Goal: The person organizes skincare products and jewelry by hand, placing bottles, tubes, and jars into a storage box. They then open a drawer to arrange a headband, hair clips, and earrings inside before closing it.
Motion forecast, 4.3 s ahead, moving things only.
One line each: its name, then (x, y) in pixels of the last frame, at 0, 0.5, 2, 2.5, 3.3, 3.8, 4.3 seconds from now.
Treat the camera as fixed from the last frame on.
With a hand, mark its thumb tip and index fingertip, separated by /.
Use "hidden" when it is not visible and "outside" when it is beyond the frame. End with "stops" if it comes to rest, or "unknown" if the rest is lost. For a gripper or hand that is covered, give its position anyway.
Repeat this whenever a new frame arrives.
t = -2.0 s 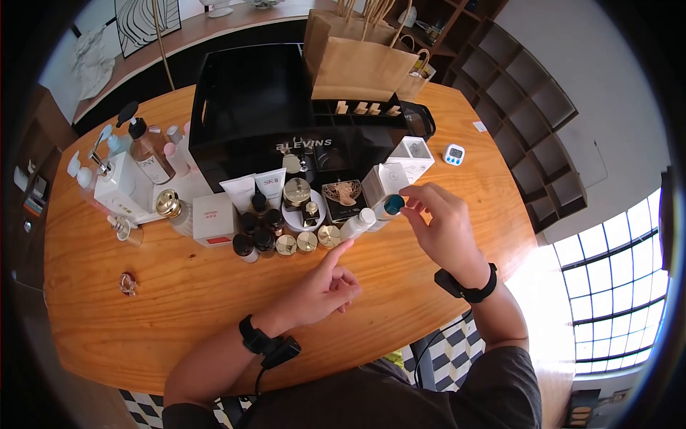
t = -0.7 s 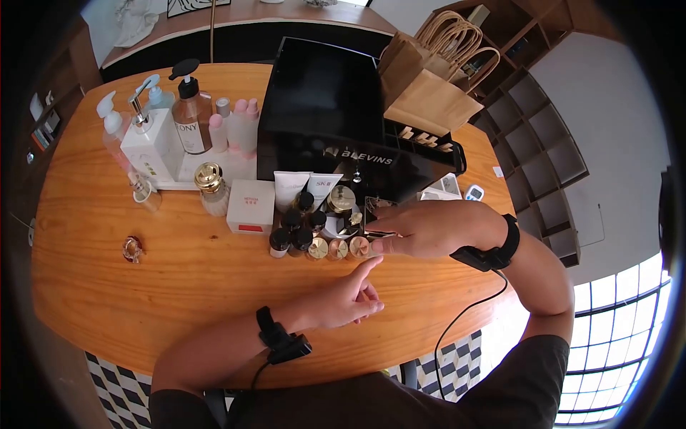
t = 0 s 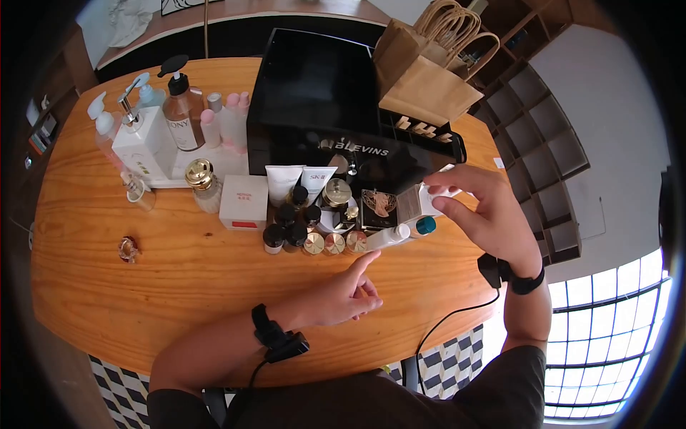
left hand: (381, 303)/(374, 258) (377, 301)/(372, 255) (379, 286)/(359, 228) (375, 288)/(366, 240) (376, 296)/(381, 284) (377, 296)/(378, 290) (378, 297)/(384, 280)
right hand: (436, 203)/(430, 185) (436, 223)/(430, 208) (416, 249)/(417, 222) (417, 255)/(417, 239) (382, 276)/(377, 255) (382, 276)/(378, 254) (388, 276)/(392, 247)

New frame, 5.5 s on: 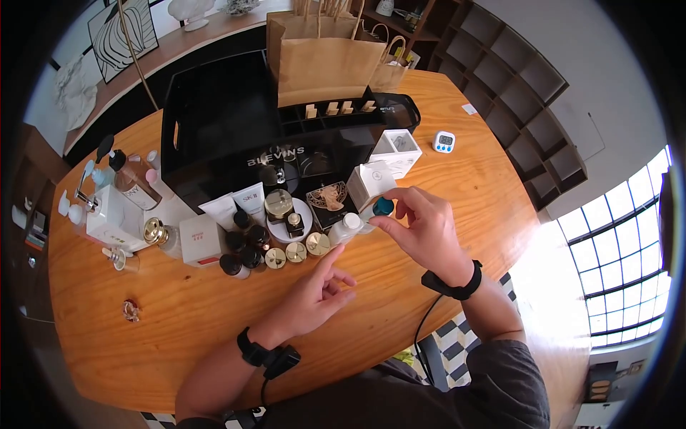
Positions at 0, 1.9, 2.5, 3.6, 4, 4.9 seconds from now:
white bottle with white cap: (344, 228) (344, 228) (344, 228) (357, 244) (349, 240) (343, 233)
right hand: (378, 219)/(391, 201) (395, 219)/(380, 207) (383, 223)/(379, 206) (377, 246)/(368, 237) (369, 236)/(358, 231) (358, 233)/(349, 223)

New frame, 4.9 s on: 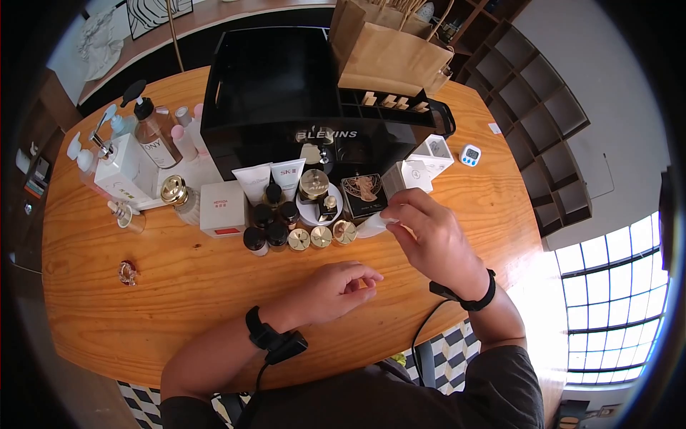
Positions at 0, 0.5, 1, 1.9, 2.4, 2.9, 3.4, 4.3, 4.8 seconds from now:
left hand: (372, 294)/(378, 280) (372, 294)/(377, 258) (370, 290)/(371, 239) (370, 282)/(351, 222) (369, 283)/(353, 222) (372, 282)/(354, 220) (370, 284)/(354, 223) (373, 292)/(376, 250) (372, 295)/(375, 255)
right hand: (395, 227)/(390, 216) (440, 212)/(443, 206) (412, 228)/(415, 214) (387, 259)/(387, 243) (379, 263)/(377, 240) (379, 262)/(376, 239) (379, 263)/(376, 243) (413, 230)/(415, 230) (407, 238)/(409, 235)

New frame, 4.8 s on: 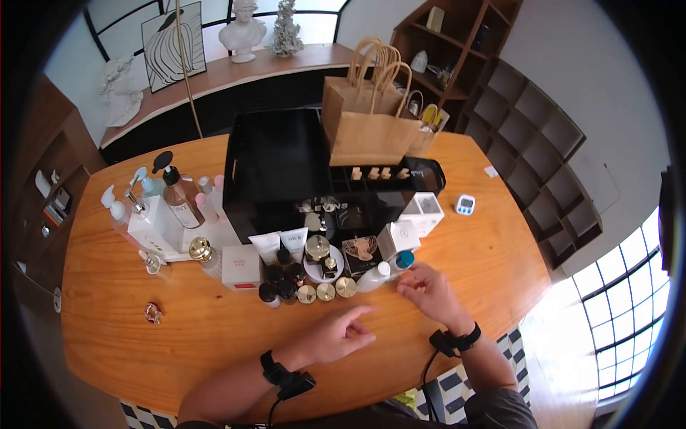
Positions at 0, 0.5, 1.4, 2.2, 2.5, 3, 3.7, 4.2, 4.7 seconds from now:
small white bottle with silver cap: (206, 186) (206, 186) (206, 186) (206, 186) hidden hidden hidden (178, 177) (214, 316)
left hand: (371, 340)/(373, 305) (371, 339)/(376, 329) (369, 348)/(355, 347) (192, 206)/(191, 202) (206, 196)/(209, 176) (208, 195)/(206, 198) (197, 182)/(201, 178) (163, 174)/(162, 160) (205, 316)/(202, 301)
right hand: (402, 289)/(403, 286) (435, 253)/(436, 253) (386, 352)/(383, 349) (320, 363)/(311, 365) (319, 362)/(310, 364) (318, 360)/(308, 363) (315, 359)/(307, 363) stops

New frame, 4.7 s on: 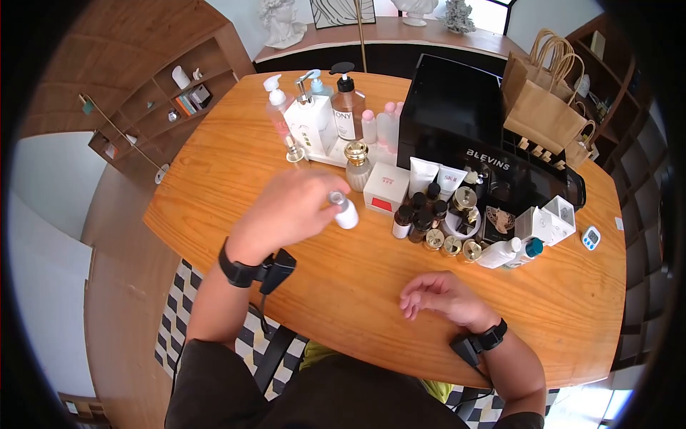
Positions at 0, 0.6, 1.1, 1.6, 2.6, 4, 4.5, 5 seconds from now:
small white bottle with silver cap: (344, 211) (386, 218) stops
small frosted bottle with pink cap: (369, 127) (369, 127) (369, 127) (369, 127) (371, 129) (354, 184) (367, 206) (364, 206)
left hand: (337, 205)/(342, 191) (382, 215)/(392, 202) (381, 212)/(391, 199) (382, 216)/(392, 199) (373, 115)/(363, 113) (348, 181)/(344, 168) (370, 206)/(365, 198) (363, 205)/(363, 198)

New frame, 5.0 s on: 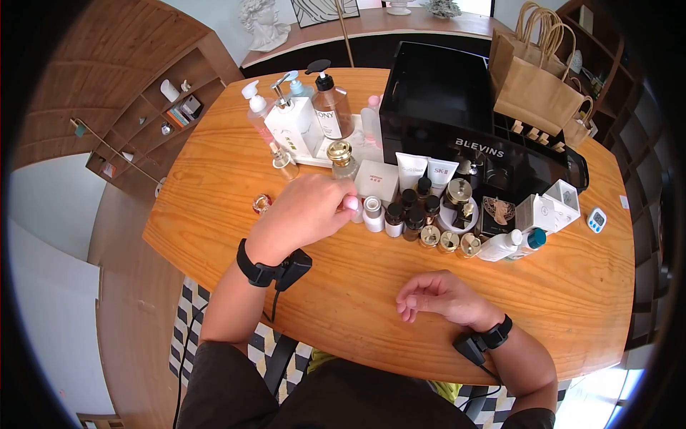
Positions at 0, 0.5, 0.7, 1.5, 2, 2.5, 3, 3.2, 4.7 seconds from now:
frosted squeeze bottle with pink cap: hidden hidden hidden hidden hidden hidden (319, 107) (296, 173) (339, 198)
left hand: (349, 208)/(348, 200) (344, 207)/(344, 191) (336, 158)/(335, 141) (376, 125)/(369, 116) (380, 126)/(369, 115) (379, 127)/(371, 116) (298, 110)/(297, 98) (279, 174)/(282, 158) (332, 194)/(330, 188)

